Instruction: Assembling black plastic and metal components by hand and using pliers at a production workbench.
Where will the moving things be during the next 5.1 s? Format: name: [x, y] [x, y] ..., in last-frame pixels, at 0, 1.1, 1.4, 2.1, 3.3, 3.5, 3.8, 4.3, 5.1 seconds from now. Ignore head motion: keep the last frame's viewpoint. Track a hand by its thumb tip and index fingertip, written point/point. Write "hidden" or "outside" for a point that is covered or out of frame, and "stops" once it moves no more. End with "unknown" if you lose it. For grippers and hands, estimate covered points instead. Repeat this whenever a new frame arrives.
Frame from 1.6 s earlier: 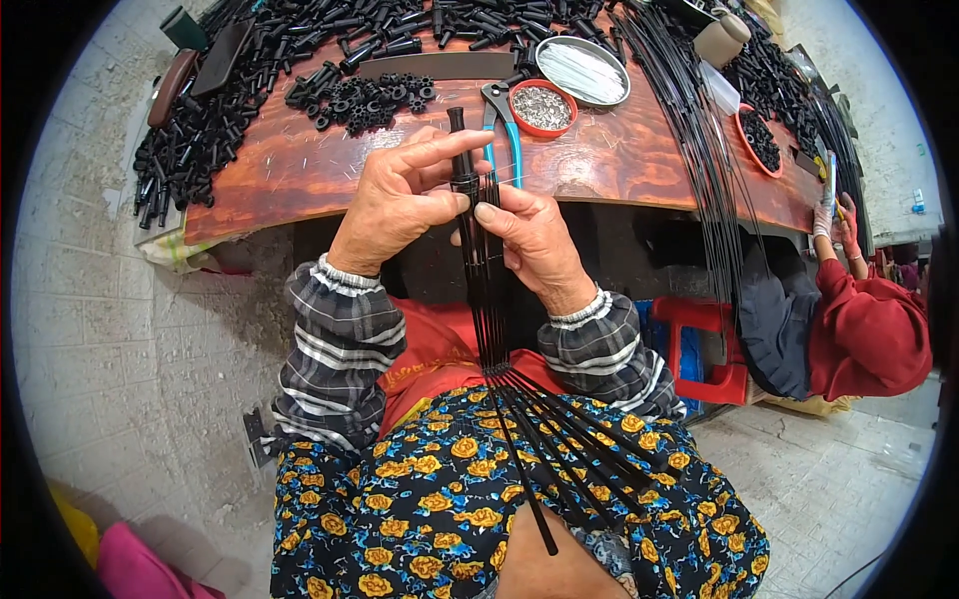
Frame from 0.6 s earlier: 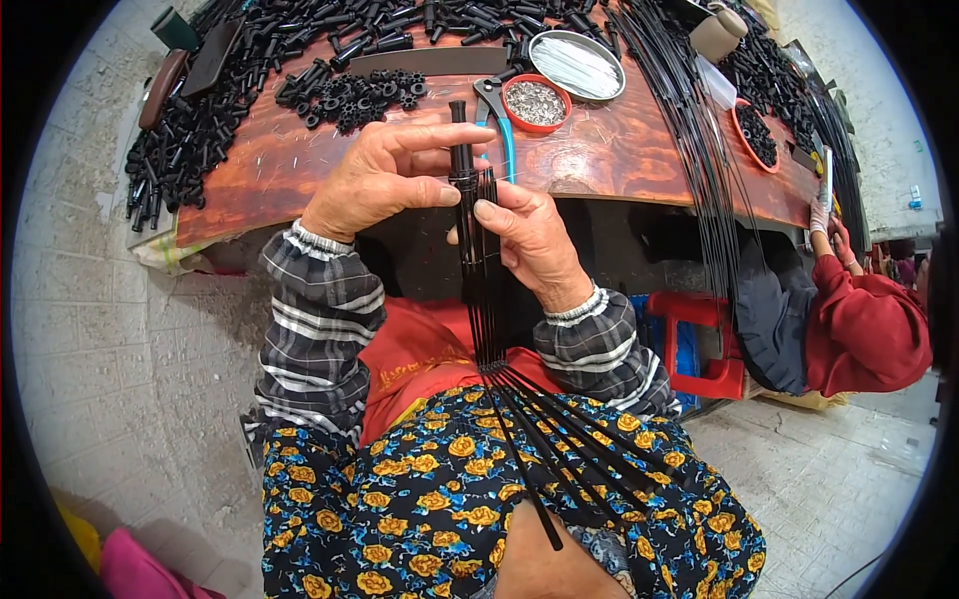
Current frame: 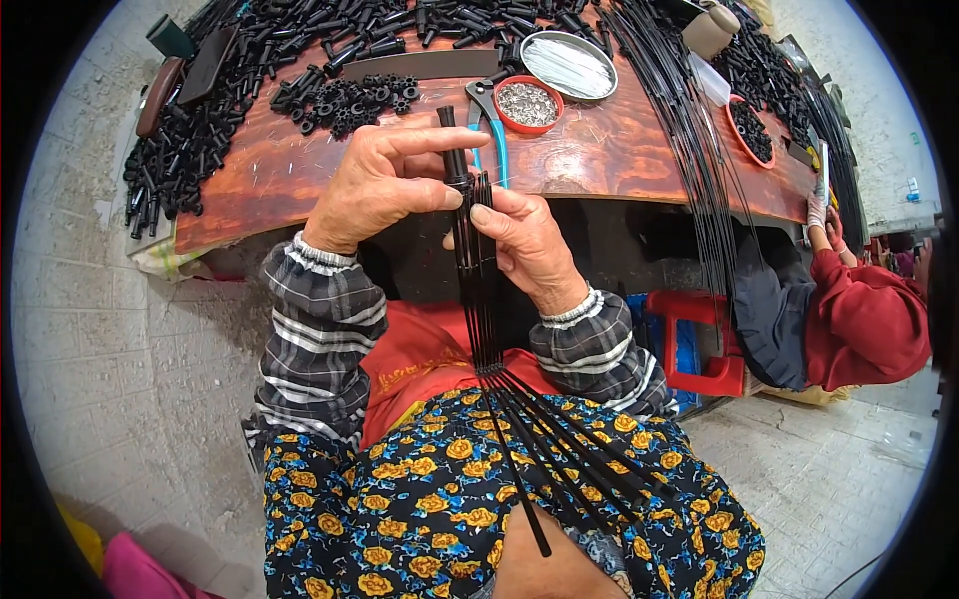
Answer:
black umbrella rib assembly with plastic runner: [479, 304] [477, 302] [479, 305] [480, 297] [413, 238] [414, 235] [418, 242] [420, 239] [408, 237]
left hand: [449, 200]/[479, 143] [443, 205]/[471, 150] [431, 219]/[454, 160] [425, 227]/[442, 161] [416, 168]/[407, 154] [414, 169]/[401, 150] [409, 177]/[398, 156] [411, 182]/[404, 158] [383, 148]/[386, 144]
right hand: [479, 207]/[452, 196] [473, 210]/[449, 201] [462, 218]/[438, 205] [460, 221]/[430, 202] [422, 204]/[419, 162] [423, 207]/[432, 205] [437, 209]/[448, 223] [432, 207]/[452, 231] [403, 198]/[415, 214]

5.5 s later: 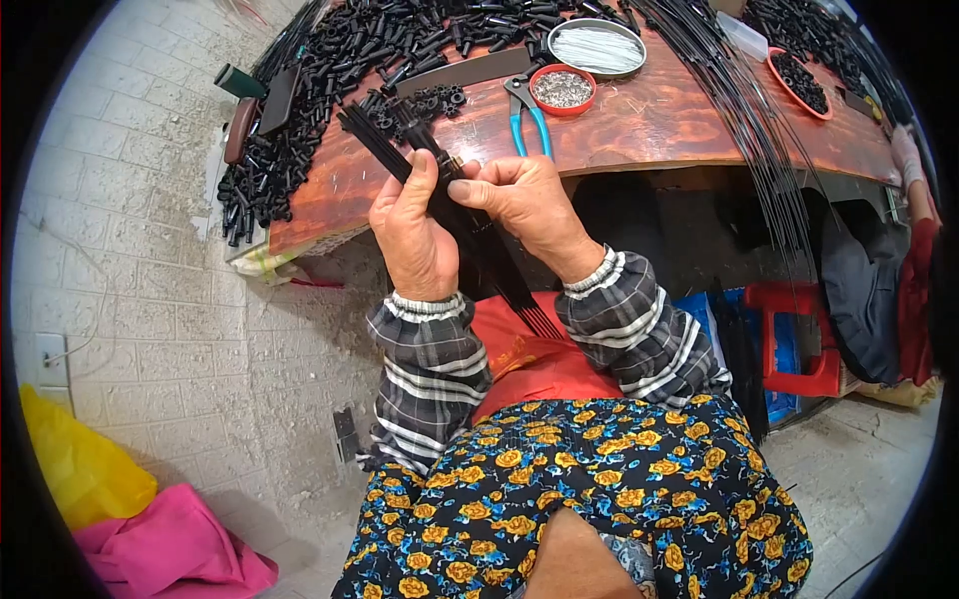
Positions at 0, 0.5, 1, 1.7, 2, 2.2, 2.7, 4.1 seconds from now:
black umbrella rib assembly with plastic runner: [457, 222] [445, 228] [444, 221] [443, 214] [445, 210] [449, 209] [450, 205] [451, 197]
left hand: [419, 155]/[428, 150] [394, 158]/[412, 146] [391, 163]/[419, 150] [383, 160]/[424, 149] [387, 161]/[431, 152] [388, 167]/[427, 153] [398, 169]/[461, 156] [429, 165]/[458, 148]
right hand: [456, 187]/[468, 199] [429, 199]/[446, 206] [440, 191]/[447, 194] [435, 193]/[462, 204] [442, 190]/[469, 197] [444, 190]/[470, 184] [457, 197]/[441, 173] [478, 179]/[484, 157]

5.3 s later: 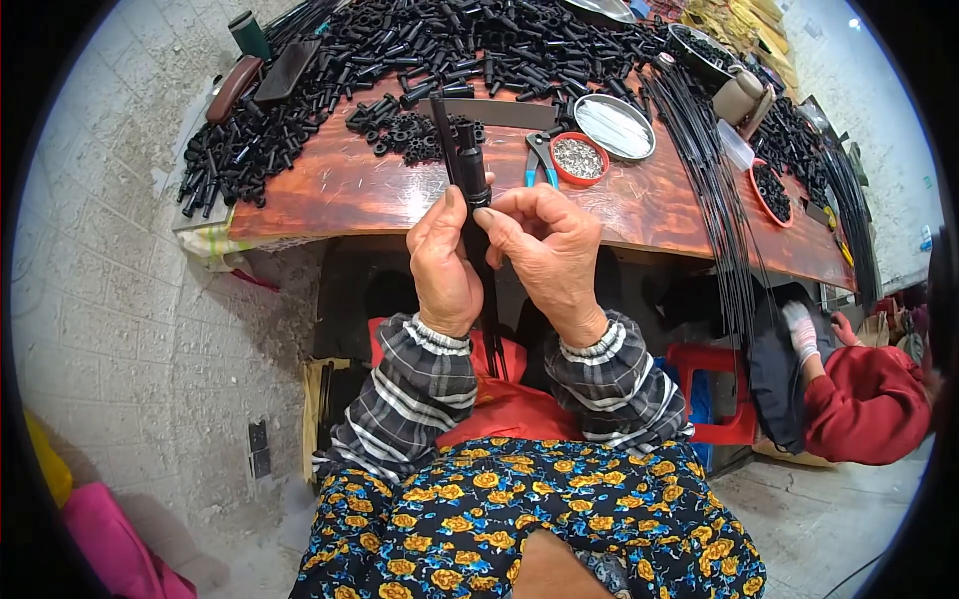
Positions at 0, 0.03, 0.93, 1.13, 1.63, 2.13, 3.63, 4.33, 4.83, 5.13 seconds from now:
black umbrella rib assembly with plastic runner: [472, 237] [472, 236] [471, 239] [471, 239] [472, 242] [470, 250] [451, 263] [434, 258] [439, 241] [427, 245]
blue-handled pliers: [541, 160] [541, 160] [541, 160] [541, 160] [541, 160] [541, 160] [541, 160] [541, 160] [535, 195] [525, 255]
left hand: [445, 189]/[481, 174] [444, 191]/[480, 175] [437, 184]/[476, 175] [433, 183]/[477, 178] [428, 179]/[475, 174] [429, 193]/[474, 185] [420, 203]/[463, 205] [392, 207]/[439, 189] [384, 185]/[458, 175] [358, 182]/[458, 181]
right hand: [485, 215]/[491, 212] [483, 216]/[490, 214] [479, 213]/[481, 212] [480, 212]/[480, 210] [478, 213]/[482, 208] [481, 226]/[487, 218] outside [520, 219]/[557, 200] [557, 230]/[558, 197] [555, 282]/[541, 245]

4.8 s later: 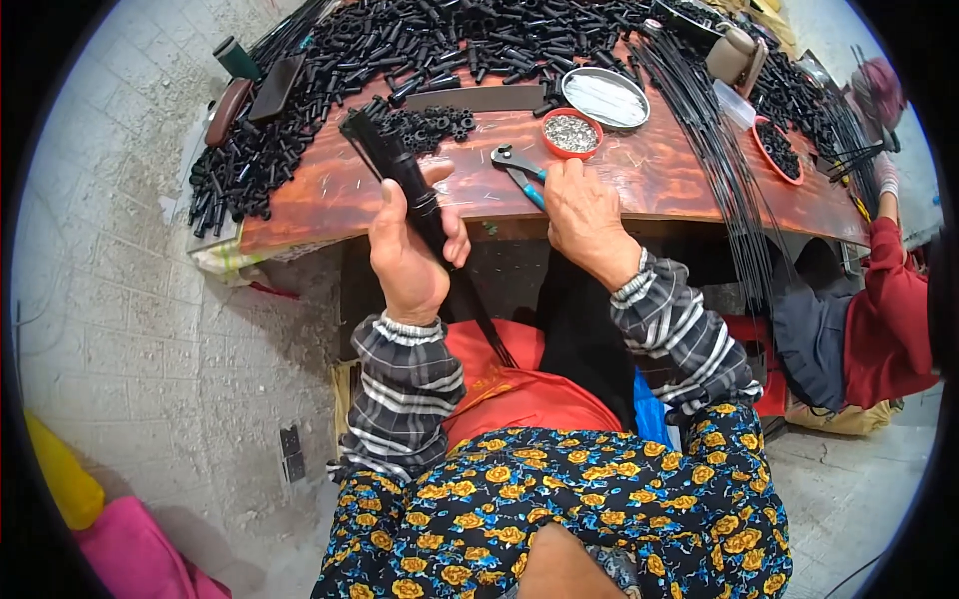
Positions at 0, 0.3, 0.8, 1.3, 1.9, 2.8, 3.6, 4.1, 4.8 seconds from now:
black umbrella rib assembly with plastic runner: [432, 232] [422, 237] [440, 228] [439, 230] [459, 230] [481, 247] [502, 251] [478, 257] [483, 247]
blue-handled pliers: [529, 177] [522, 237] [509, 207] [520, 214] [540, 201] [566, 231] [587, 278] [545, 280] [572, 234]
left hand: [371, 185]/[444, 166] [346, 186]/[445, 172] [366, 181]/[472, 187] [364, 188]/[464, 187] [501, 223]/[488, 181] [545, 264]/[526, 211] [567, 289]/[551, 243] [401, 221]/[534, 228] [421, 207]/[531, 217]
right hand: [557, 209]/[553, 176] [557, 261]/[537, 226] [571, 216]/[528, 157] [564, 218]/[553, 190] [576, 211]/[570, 181] [619, 242]/[598, 197] [617, 329]/[606, 300] [553, 312]/[570, 298] [621, 230]/[627, 222]

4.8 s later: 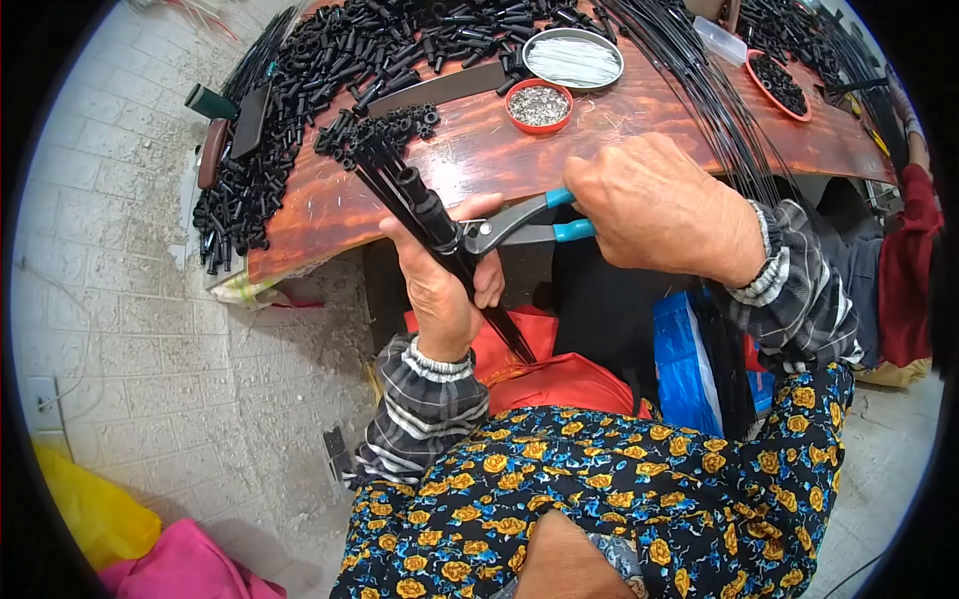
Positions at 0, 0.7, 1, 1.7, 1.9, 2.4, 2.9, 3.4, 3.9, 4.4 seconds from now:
black umbrella rib assembly with plastic runner: [448, 250] [429, 255] [425, 255] [414, 258] [412, 258] [414, 255] [414, 256] stops
blue-handled pliers: [536, 222] [473, 178] [461, 189] [516, 201] [508, 216] [448, 173] [450, 154] [449, 174] [492, 214] [488, 217]
left hand: [372, 228]/[499, 206] [366, 246]/[427, 184] [373, 244]/[433, 199] [361, 247]/[426, 194] [356, 253]/[424, 188] [363, 249]/[428, 186] [366, 254]/[437, 186] [369, 244]/[427, 186] [356, 244]/[423, 188] [367, 239]/[428, 195]
right hand: [598, 205]/[602, 195] [450, 242]/[451, 237] [442, 244]/[441, 238] [510, 236]/[502, 222] [552, 228]/[524, 191] [443, 249]/[430, 227] [441, 225]/[429, 224] [430, 240]/[423, 239] [554, 218]/[491, 170] [545, 220]/[495, 169]

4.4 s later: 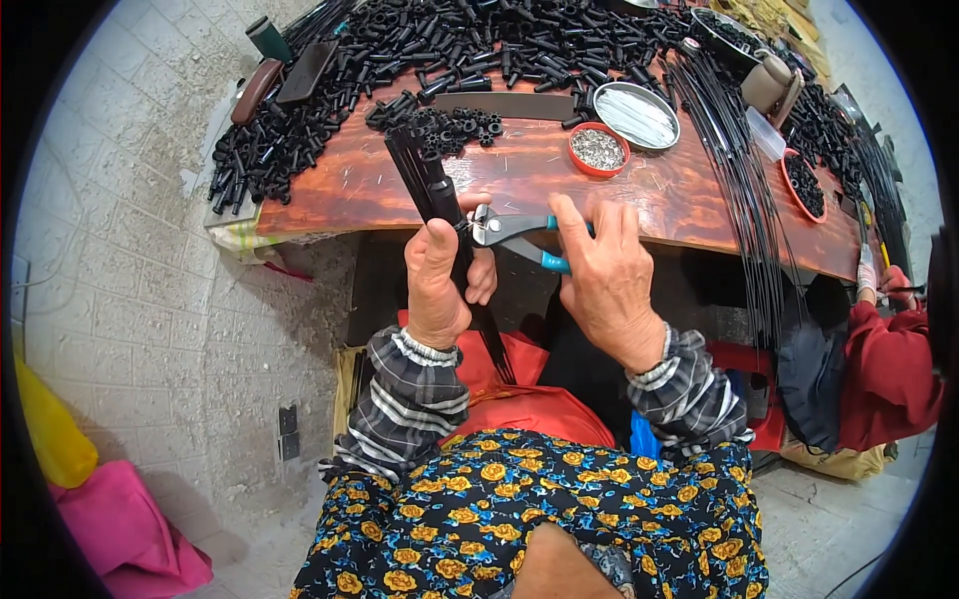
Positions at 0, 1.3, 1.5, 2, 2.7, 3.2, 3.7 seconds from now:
black umbrella rib assembly with plastic runner: [456, 250] [495, 284] [498, 280] [488, 275] [504, 278] [475, 254] [474, 252]
blue-handled pliers: [535, 238] [587, 297] [589, 297] [585, 279] [593, 302] [554, 252] [552, 250]
left hand: [426, 222]/[488, 200] [538, 295]/[530, 226] [545, 300]/[542, 251] [536, 299]/[539, 252] [508, 278]/[553, 253] [423, 211]/[521, 214] [424, 207]/[516, 209]
right hand: [583, 255]/[559, 195] [630, 344]/[595, 322] [631, 335]/[603, 296] [633, 317]/[617, 281] [645, 363]/[626, 355] [598, 268]/[575, 203] [589, 256]/[589, 234]

